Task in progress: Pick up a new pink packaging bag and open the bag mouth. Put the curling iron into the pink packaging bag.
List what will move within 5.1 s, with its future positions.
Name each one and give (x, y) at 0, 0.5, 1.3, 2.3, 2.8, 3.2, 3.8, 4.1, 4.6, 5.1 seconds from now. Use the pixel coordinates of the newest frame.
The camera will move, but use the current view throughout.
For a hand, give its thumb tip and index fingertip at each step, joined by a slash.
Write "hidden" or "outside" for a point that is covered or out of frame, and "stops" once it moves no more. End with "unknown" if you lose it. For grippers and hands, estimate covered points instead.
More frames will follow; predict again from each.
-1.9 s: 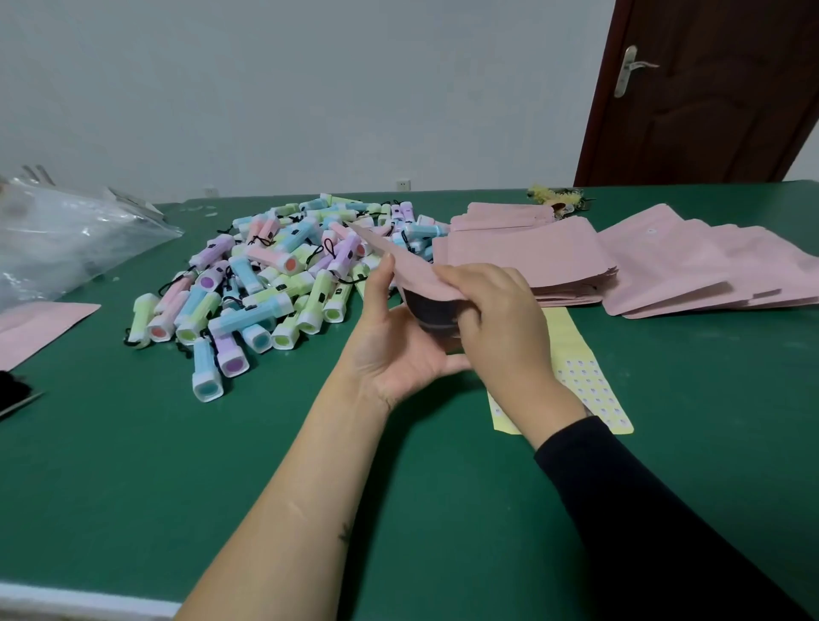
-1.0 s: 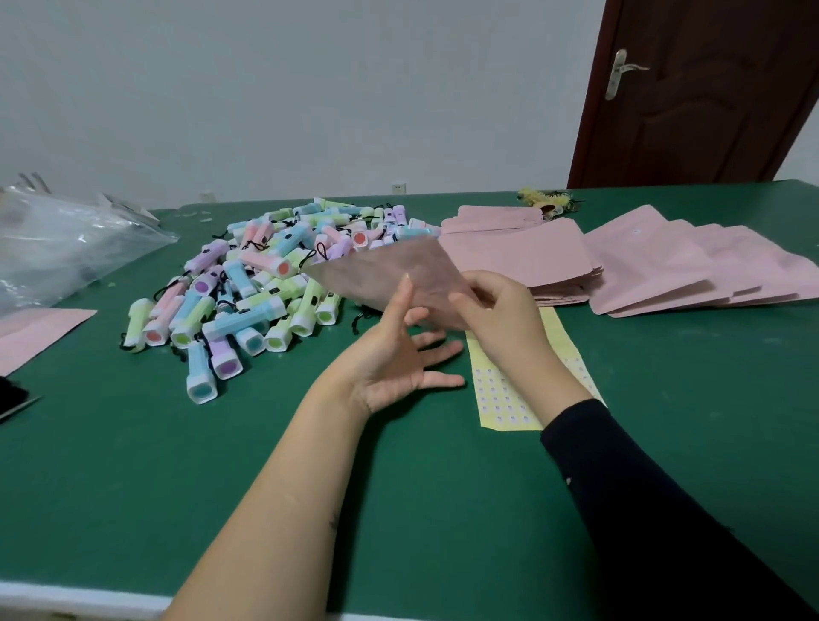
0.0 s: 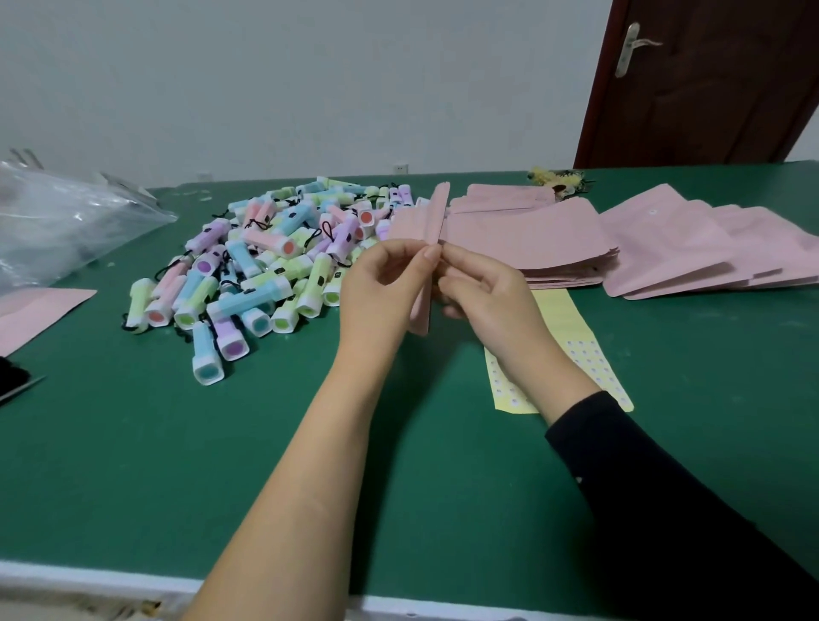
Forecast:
pink packaging bag: (420, 237) (418, 233) (440, 221) (490, 218) (438, 236) (456, 237) (392, 250) (313, 241) stops
left hand: (430, 250)/(428, 248) (429, 257)/(434, 257) (451, 278)/(445, 278) (482, 295)/(481, 271) (432, 236)/(498, 243) (444, 251)/(514, 264) (382, 235)/(414, 234) (282, 224)/(340, 225) (283, 223)/(342, 219) (289, 222)/(344, 219)
right hand: (441, 279)/(423, 245) (447, 275)/(433, 243) (458, 284)/(437, 281) (486, 246)/(469, 260) (429, 291)/(420, 248) (445, 293)/(447, 294) (410, 328)/(386, 319) (451, 284)/(419, 266) (404, 288)/(437, 254) (406, 283)/(446, 245)

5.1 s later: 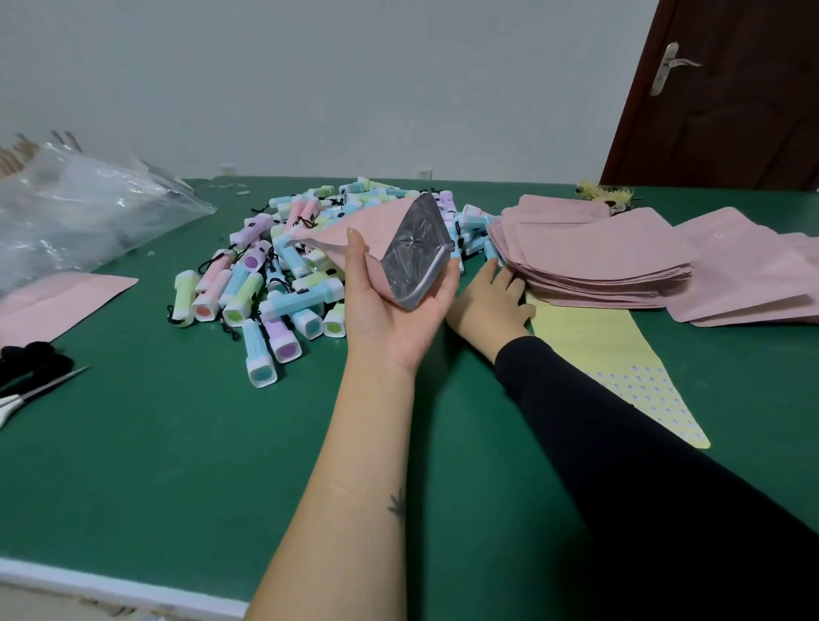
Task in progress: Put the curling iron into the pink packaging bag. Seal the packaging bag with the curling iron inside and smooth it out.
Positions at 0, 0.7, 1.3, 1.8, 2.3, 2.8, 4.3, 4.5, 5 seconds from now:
pink packaging bag: (388, 245) (392, 245) (386, 240) (397, 238) (451, 254) (496, 272) (508, 285) (509, 289) (554, 254)
light blue mini curling iron: hidden hidden hidden (472, 270) (508, 232) hidden hidden hidden hidden
left hand: (367, 224)/(411, 224) (367, 223)/(415, 227) (360, 222)/(413, 221) (368, 218)/(424, 215) (412, 222)/(485, 218) (453, 232)/(545, 233) (496, 289)/(484, 283) (497, 296)/(487, 288) (502, 267)/(470, 221)
right hand: (458, 293)/(501, 256) (460, 277)/(494, 245) (449, 273)/(449, 246) (482, 279)/(469, 276) (528, 238)/(554, 173) (566, 257)/(531, 221) (524, 283)/(520, 288) (522, 288)/(517, 291) (563, 251)/(546, 264)

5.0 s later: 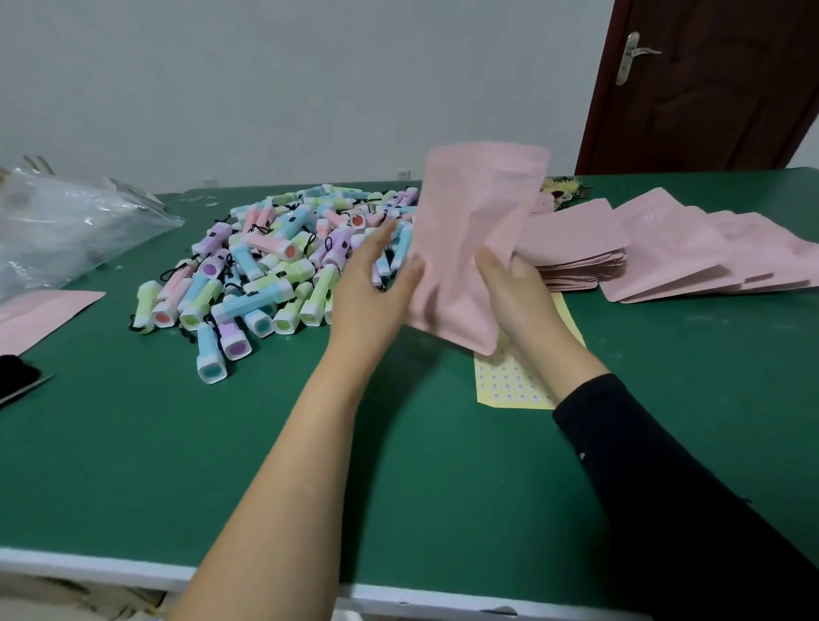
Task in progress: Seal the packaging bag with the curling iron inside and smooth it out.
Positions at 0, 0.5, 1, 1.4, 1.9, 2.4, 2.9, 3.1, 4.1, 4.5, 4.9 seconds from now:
pink packaging bag: (471, 243) (429, 261) (451, 259) (443, 280) (443, 292) (435, 297) (436, 302) (438, 303) (443, 301) (444, 312) (433, 319)
left hand: (422, 258)/(394, 218) (414, 283)/(429, 276) (435, 323)/(443, 295) (418, 308)/(426, 296) (425, 285)/(424, 291) (422, 277)/(421, 284) (432, 281)/(425, 288) (436, 283)/(427, 290) (433, 286)/(422, 292) (430, 292)/(423, 282) (391, 265)/(386, 254)
right hand: (477, 240)/(466, 253) (455, 276)/(452, 271) (455, 275)/(464, 270) (445, 292)/(453, 288) (448, 284)/(449, 283) (443, 284)/(443, 288) (437, 286)/(436, 289) (435, 282)/(436, 285) (437, 282)/(451, 284) (445, 285)/(449, 290) (435, 289)/(444, 286)

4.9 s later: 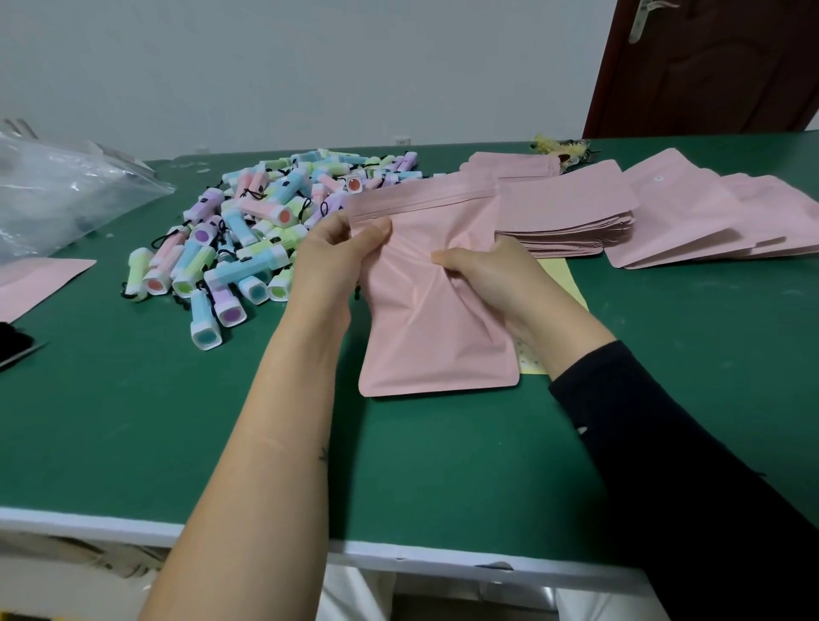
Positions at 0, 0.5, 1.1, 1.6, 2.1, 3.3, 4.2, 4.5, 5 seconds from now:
pink packaging bag: (433, 284) (457, 287) (456, 305) (452, 318) (460, 325) (461, 309) (438, 258) (447, 251) (400, 270)
left hand: (388, 227)/(383, 216) (394, 224)/(387, 235) (407, 236)/(400, 239) (414, 236)/(410, 242) (427, 244)/(427, 250) (390, 231)/(383, 249) (413, 257)/(413, 248) (425, 272)/(418, 252) (368, 267)/(334, 234)
right hand: (434, 252)/(444, 250) (458, 252)/(493, 239) (450, 267)/(475, 255) (436, 286)/(442, 279) (451, 242)/(452, 236) (509, 201)/(500, 224) (451, 258)/(451, 254) (456, 265)/(460, 253) (526, 256)/(512, 240)

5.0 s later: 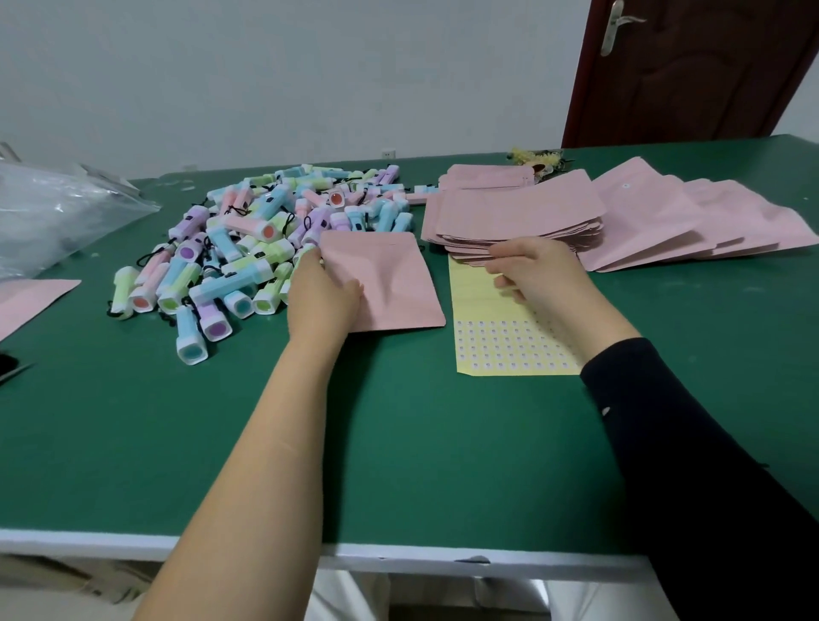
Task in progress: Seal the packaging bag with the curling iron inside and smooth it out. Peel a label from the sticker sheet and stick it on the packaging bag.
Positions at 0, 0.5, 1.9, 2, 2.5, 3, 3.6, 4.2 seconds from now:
pink packaging bag: (381, 280) (378, 283) (378, 283) (378, 283) (389, 284) (373, 230) (418, 190) (406, 257)
small round label sticker: hidden hidden (543, 277) (542, 270) (420, 263) (418, 253) (442, 227) (472, 196)
left hand: (350, 278)/(317, 247) (507, 308)/(504, 278) (519, 306)/(504, 280) (482, 271)/(463, 249) (350, 278)/(324, 263) (327, 256)/(348, 221) (388, 213)/(370, 189) (387, 252)/(403, 251)
right hand: (501, 263)/(487, 248) (539, 315)/(526, 295) (546, 279)/(541, 280) (543, 271)/(541, 271) (419, 266)/(413, 267) (425, 255)/(416, 256) (429, 221)/(421, 203) (471, 206)/(475, 199)

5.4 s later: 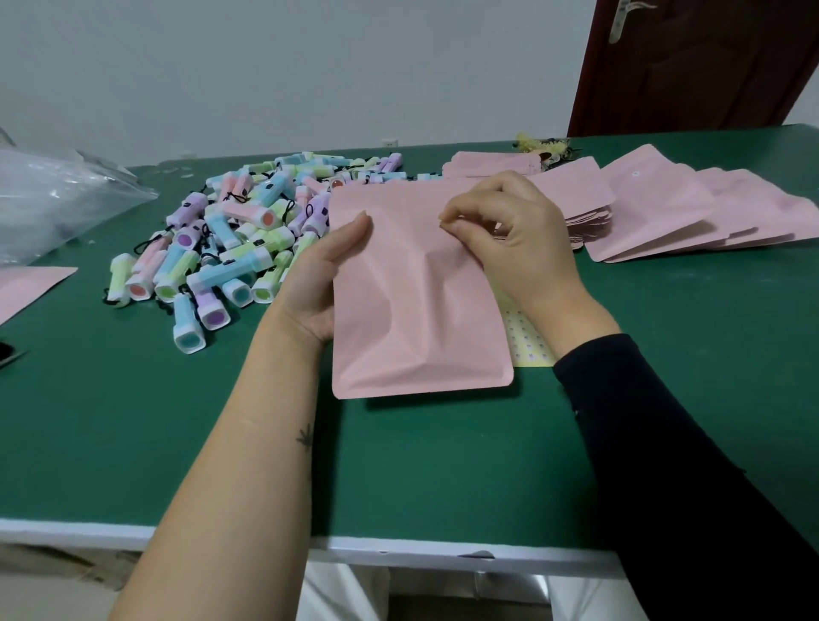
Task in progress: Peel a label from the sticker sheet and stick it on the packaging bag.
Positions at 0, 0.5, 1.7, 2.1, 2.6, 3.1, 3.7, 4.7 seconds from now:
pink packaging bag: (416, 288) (399, 299) (434, 279) (432, 263) (440, 246) (424, 214) (411, 192) (415, 218)
small round label sticker: (442, 223) (435, 259) (456, 233) (451, 225) (464, 209) (444, 173) (423, 143) (399, 172)
left hand: (373, 226)/(409, 227) (368, 231)/(404, 237) (394, 233)/(424, 236) (410, 243)/(412, 230) (417, 252)/(420, 247) (413, 269)/(422, 248) (419, 255)/(417, 234) (384, 247)/(379, 232)
right hand: (451, 224)/(440, 221) (440, 262)/(434, 256) (459, 215)/(461, 217) (442, 241)/(446, 236) (446, 244)/(454, 240) (451, 248)/(453, 239) (439, 247)/(438, 238) (454, 250)/(458, 237)

